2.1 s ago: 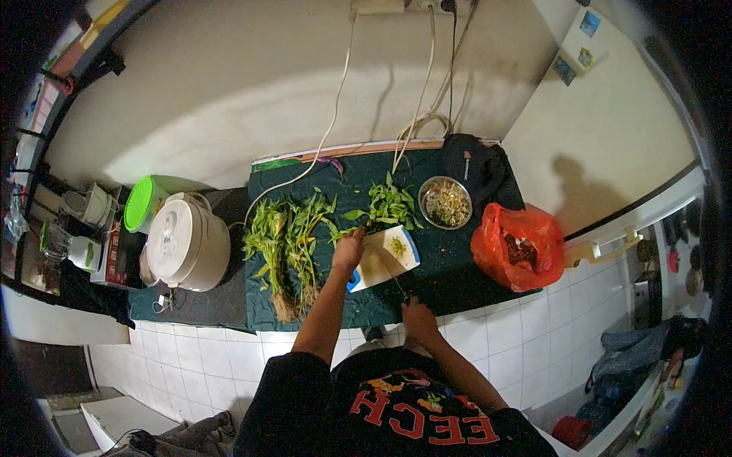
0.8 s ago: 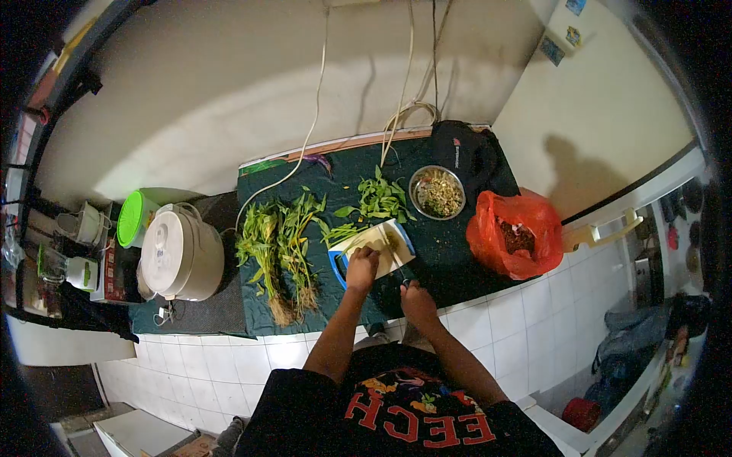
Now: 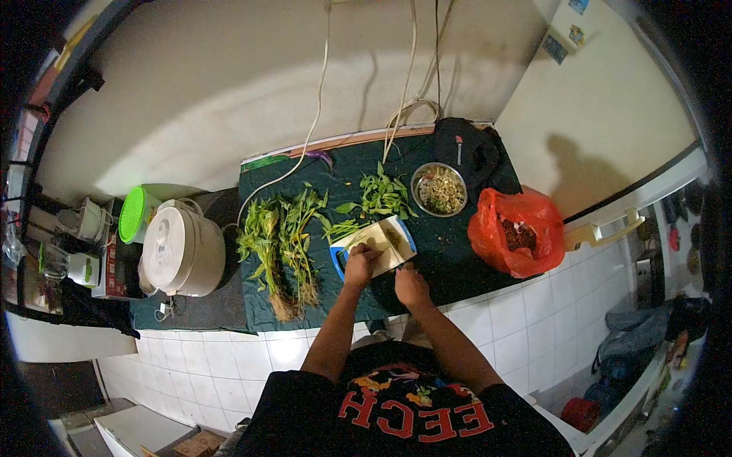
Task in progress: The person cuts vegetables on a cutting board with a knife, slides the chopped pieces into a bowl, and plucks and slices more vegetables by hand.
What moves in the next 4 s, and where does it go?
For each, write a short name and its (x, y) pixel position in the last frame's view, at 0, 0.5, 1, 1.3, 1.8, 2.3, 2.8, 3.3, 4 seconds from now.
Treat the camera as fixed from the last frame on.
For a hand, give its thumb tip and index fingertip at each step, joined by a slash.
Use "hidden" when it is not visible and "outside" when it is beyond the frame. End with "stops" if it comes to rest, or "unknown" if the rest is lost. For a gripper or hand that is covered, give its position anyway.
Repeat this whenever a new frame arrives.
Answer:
left hand: (374, 259)/(380, 252) (373, 257)/(375, 252) (372, 264)/(376, 257) (370, 263)/(377, 255) (370, 264)/(376, 255) (368, 261)/(374, 256) (367, 260)/(373, 255) (368, 260)/(366, 252) (367, 259)/(361, 252)
right hand: (398, 272)/(407, 274) (393, 271)/(402, 270) (394, 275)/(402, 276) (391, 272)/(400, 272) (390, 274)/(396, 276) stops

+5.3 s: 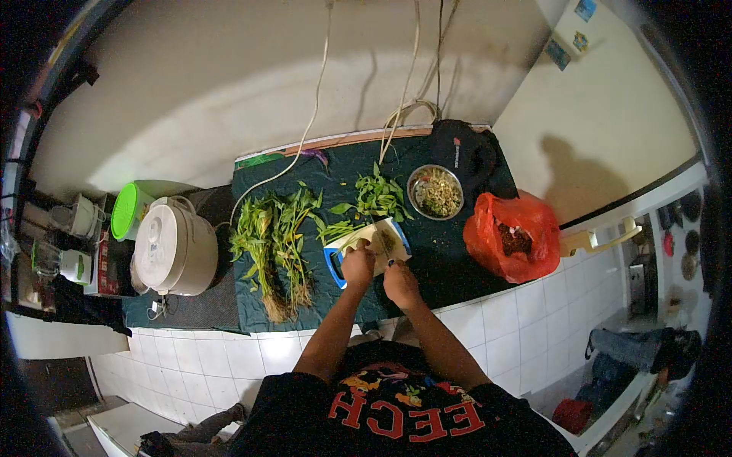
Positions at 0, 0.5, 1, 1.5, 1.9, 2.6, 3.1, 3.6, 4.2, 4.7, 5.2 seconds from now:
kitchen knife: (384, 243) (383, 251) (380, 245) (377, 249) (376, 249) (376, 253) (379, 248) (383, 277) (393, 265) (395, 253) (391, 245)
green vegetable stem: hidden hidden hidden hidden hidden hidden hidden (335, 237) (356, 242) (374, 245) (374, 247)
left hand: (372, 255)/(365, 245) (374, 254)/(360, 245) (372, 258)/(359, 247) (373, 258)/(359, 247) (372, 257)/(358, 246) (370, 258)/(358, 246) (367, 256)/(364, 252) (343, 251)/(341, 242) (367, 255)/(366, 250) (373, 258)/(376, 252) (371, 261)/(376, 252)
right hand: (387, 266)/(395, 268) (385, 273)/(393, 273) (383, 268)/(389, 271) (380, 273)/(387, 272) (380, 276)/(387, 275) (382, 277)/(384, 274) (384, 274)/(390, 275) (395, 303)/(405, 301) (403, 293)/(411, 295) (401, 280)/(409, 281) (395, 270)/(400, 268)

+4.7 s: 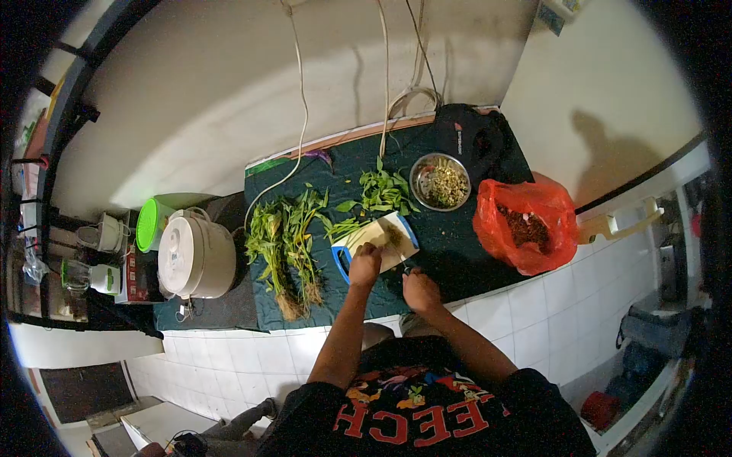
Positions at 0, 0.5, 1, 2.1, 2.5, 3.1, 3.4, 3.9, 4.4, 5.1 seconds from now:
kitchen knife: (397, 249) (392, 241) (390, 238) (383, 238) (385, 242) (384, 243) (385, 242) (395, 253) (394, 248) (388, 241)
right hand: (404, 276)/(414, 276) (398, 266)/(404, 263) (396, 263)/(406, 262) (392, 265)/(400, 263) (389, 265)/(395, 262) (392, 267)/(398, 262) (394, 265)/(401, 263) (403, 276)/(412, 277) (400, 272)/(408, 270) (395, 267)/(403, 264)

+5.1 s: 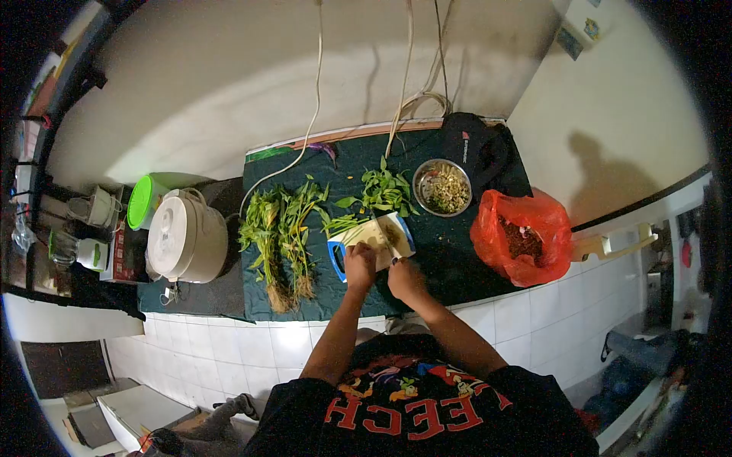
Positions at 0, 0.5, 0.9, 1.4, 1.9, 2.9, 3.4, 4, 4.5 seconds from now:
left hand: (374, 256)/(376, 253) (375, 251)/(371, 247) (375, 251)/(369, 248) (376, 254)/(362, 247) stops
right hand: (392, 267)/(399, 265) (392, 273)/(396, 271) (389, 269)/(394, 263) (391, 266)/(393, 265) (388, 264)/(392, 269) (388, 262)/(393, 264) (384, 269)/(385, 267) (382, 269)/(380, 277) (379, 273)/(387, 273)

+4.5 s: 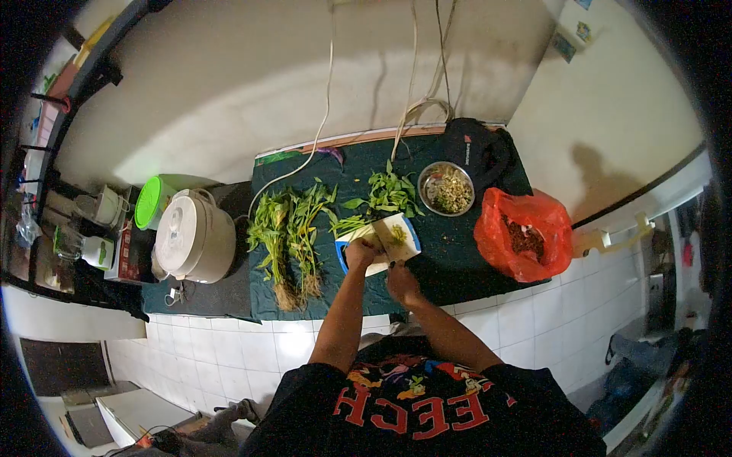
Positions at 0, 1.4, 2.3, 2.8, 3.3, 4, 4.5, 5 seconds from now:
kitchen knife: (384, 247) (426, 249) (422, 268) (415, 274) (413, 273) (408, 253) (402, 254) (394, 251)
green vegetable stem: hidden hidden hidden (339, 231) (339, 232) (379, 240) stops
left hand: (375, 250)/(369, 248) (386, 265)/(398, 238) (383, 241)/(380, 238) (344, 244)/(344, 241) (342, 245)/(344, 238) (380, 251)/(384, 246) (378, 254)/(382, 247) (375, 253)/(376, 249)
right hand: (386, 272)/(393, 273) (441, 279)/(451, 279) (436, 292)/(444, 298) (432, 301)/(438, 306) (429, 299)/(440, 305) (415, 284)/(426, 285) (407, 282)/(417, 281) (399, 281)/(408, 283)

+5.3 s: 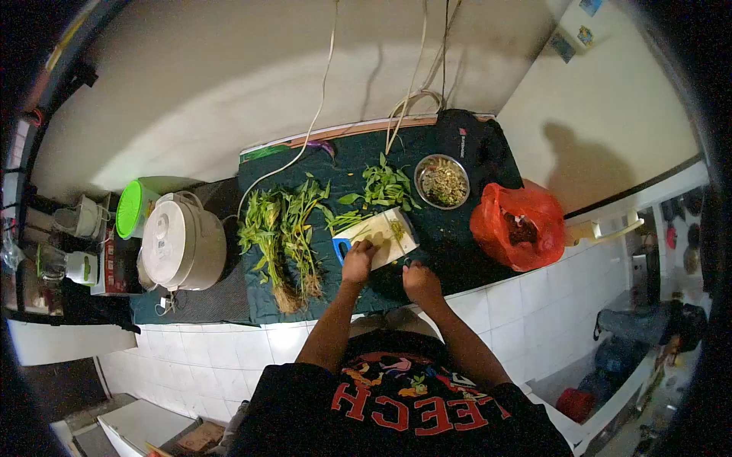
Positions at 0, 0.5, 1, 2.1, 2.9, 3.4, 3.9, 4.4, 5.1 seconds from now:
kitchen knife: (399, 243) (394, 241) (393, 241) (386, 238) (382, 238) (385, 248) (395, 243) (391, 242) (387, 241)
right hand: (403, 268)/(413, 270) (400, 267)/(409, 268) (397, 264)/(406, 264) (388, 265)/(399, 262) (384, 261)/(391, 262) (384, 273)/(389, 272) (397, 273)/(406, 273) (392, 268)/(399, 268) (390, 267)/(396, 267)

